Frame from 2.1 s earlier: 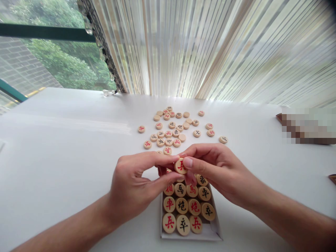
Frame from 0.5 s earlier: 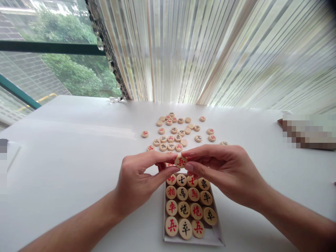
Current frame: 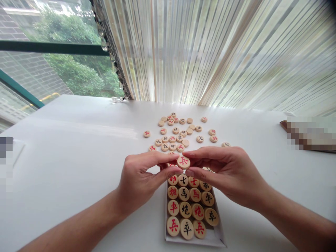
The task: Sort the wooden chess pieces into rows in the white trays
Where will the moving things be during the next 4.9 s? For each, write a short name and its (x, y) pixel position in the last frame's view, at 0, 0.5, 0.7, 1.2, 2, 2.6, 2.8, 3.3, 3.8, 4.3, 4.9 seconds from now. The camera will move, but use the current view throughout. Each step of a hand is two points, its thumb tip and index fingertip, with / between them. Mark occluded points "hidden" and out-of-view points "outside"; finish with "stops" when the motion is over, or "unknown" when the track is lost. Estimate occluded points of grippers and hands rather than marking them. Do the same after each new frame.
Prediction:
round wooden chess piece with red 兵: (183, 162) (183, 162) (184, 164) (185, 172) (185, 173) (187, 176) (187, 176) (187, 175) (186, 172) (192, 181) (207, 181)
left hand: (182, 170)/(182, 158) (182, 169)/(183, 162) (184, 174)/(187, 158) (186, 181)/(190, 166) (189, 183)/(188, 166) (187, 181)/(191, 172) (189, 184)/(191, 171) (188, 184)/(192, 169) (181, 173)/(188, 171) (183, 184)/(192, 185) (174, 169)/(188, 170)
right hand: (184, 177)/(179, 154) (184, 174)/(178, 163) (182, 175)/(179, 172) (178, 193)/(187, 188) (180, 185)/(187, 184) (175, 190)/(189, 189) (177, 186)/(189, 190) (181, 188)/(189, 187) (185, 189)/(180, 174) (191, 195)/(188, 190) (203, 195)/(205, 187)

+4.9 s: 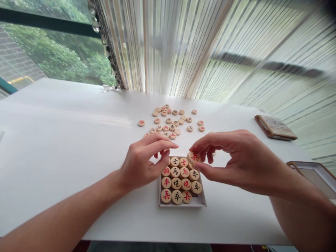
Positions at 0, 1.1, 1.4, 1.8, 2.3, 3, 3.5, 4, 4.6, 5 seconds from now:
round wooden chess piece with red 兵: (194, 157) (194, 198) (191, 199) (188, 197) stops
left hand: (167, 150)/(179, 150) (170, 152)/(179, 152) (170, 153)/(180, 152) (170, 153)/(180, 152) (170, 153)/(181, 153) (169, 146)/(178, 148) (169, 149)/(178, 150) (169, 148)/(178, 149) (157, 132)/(162, 128) (165, 141)/(171, 140)
right hand: (190, 166)/(192, 162) (196, 199)/(190, 195) (193, 199)/(188, 195) (194, 198)/(188, 196) (191, 195)/(187, 197) (205, 162)/(209, 169) (202, 193)/(210, 187) (202, 188)/(212, 185) (216, 140)/(220, 148) (212, 141)/(216, 149)

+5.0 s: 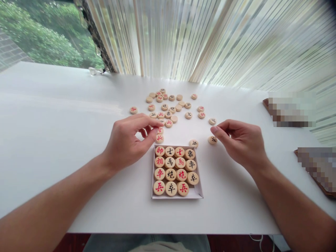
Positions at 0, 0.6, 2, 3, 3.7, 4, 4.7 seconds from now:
round wooden chess piece with red 兵: (160, 139) (160, 139) (160, 138) (154, 127) (146, 123) (151, 126) (174, 141)
left hand: (157, 129)/(164, 128) (158, 130)/(164, 129) (161, 138)/(166, 139) (167, 132)/(162, 128) (147, 115)/(150, 123) (151, 118)/(153, 125) (174, 140)/(172, 142)
right hand: (212, 129)/(216, 137) (209, 130)/(214, 139) (208, 133)/(208, 135) (200, 138)/(200, 142) (168, 133)/(169, 142) (175, 134)/(175, 142) (168, 148)/(171, 150)

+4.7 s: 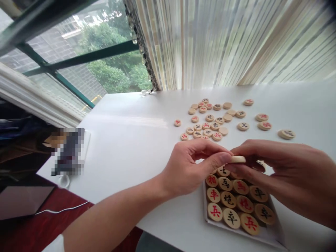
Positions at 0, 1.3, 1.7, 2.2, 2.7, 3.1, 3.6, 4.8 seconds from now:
round wooden chess piece with red 兵: (237, 160) (232, 156) (233, 152) (237, 154) (235, 150) (235, 153) (238, 160) (242, 164)
left hand: (243, 161)/(235, 161) (235, 156)/(233, 156) (231, 156)/(232, 153) (233, 158)/(237, 152) (236, 157)/(239, 141) (237, 163)/(242, 145) (234, 171)/(259, 157) (238, 174)/(249, 157)
right hand: (228, 166)/(229, 168) (227, 174)/(233, 171) (229, 166)/(234, 163) (231, 168)/(233, 161) (241, 160)/(231, 153) (233, 171)/(224, 153) (231, 165)/(239, 170) (234, 174)/(243, 177)

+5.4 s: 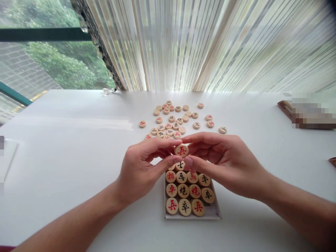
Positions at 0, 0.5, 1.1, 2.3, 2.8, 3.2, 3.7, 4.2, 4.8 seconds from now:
round wooden chess piece with red 兵: (182, 151) (181, 150) (182, 151) (186, 162) (184, 159) (186, 162) (186, 162) (183, 158) (193, 176)
left hand: (183, 160)/(183, 143) (182, 159)/(178, 144) (183, 160)/(179, 146) (185, 169)/(193, 155) (186, 169)/(191, 152) (185, 167)/(191, 155) (187, 170)/(192, 158) (182, 160)/(184, 157) (185, 170)/(190, 171)
right hand: (181, 169)/(175, 148) (181, 165)/(182, 149) (182, 167)/(176, 149) (175, 176)/(186, 171) (179, 165)/(188, 171) (174, 175)/(187, 172) (176, 170)/(190, 175) (181, 165)/(180, 168) (194, 183)/(193, 183)

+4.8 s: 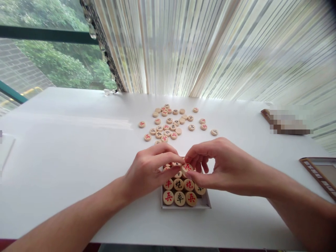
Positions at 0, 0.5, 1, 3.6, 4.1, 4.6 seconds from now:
round wooden chess piece with red 兵: (187, 169) (210, 199) (206, 205) (201, 198) stops
left hand: (181, 164)/(185, 165) (172, 154)/(179, 156) (172, 154)/(178, 155) (172, 156)/(179, 158) (172, 153)/(178, 156) (173, 151)/(178, 155)
right hand: (188, 175)/(187, 176) (216, 209)/(212, 206) (209, 211)/(204, 207) (209, 166)/(212, 170) (216, 137)/(218, 143) (212, 144)/(213, 150)

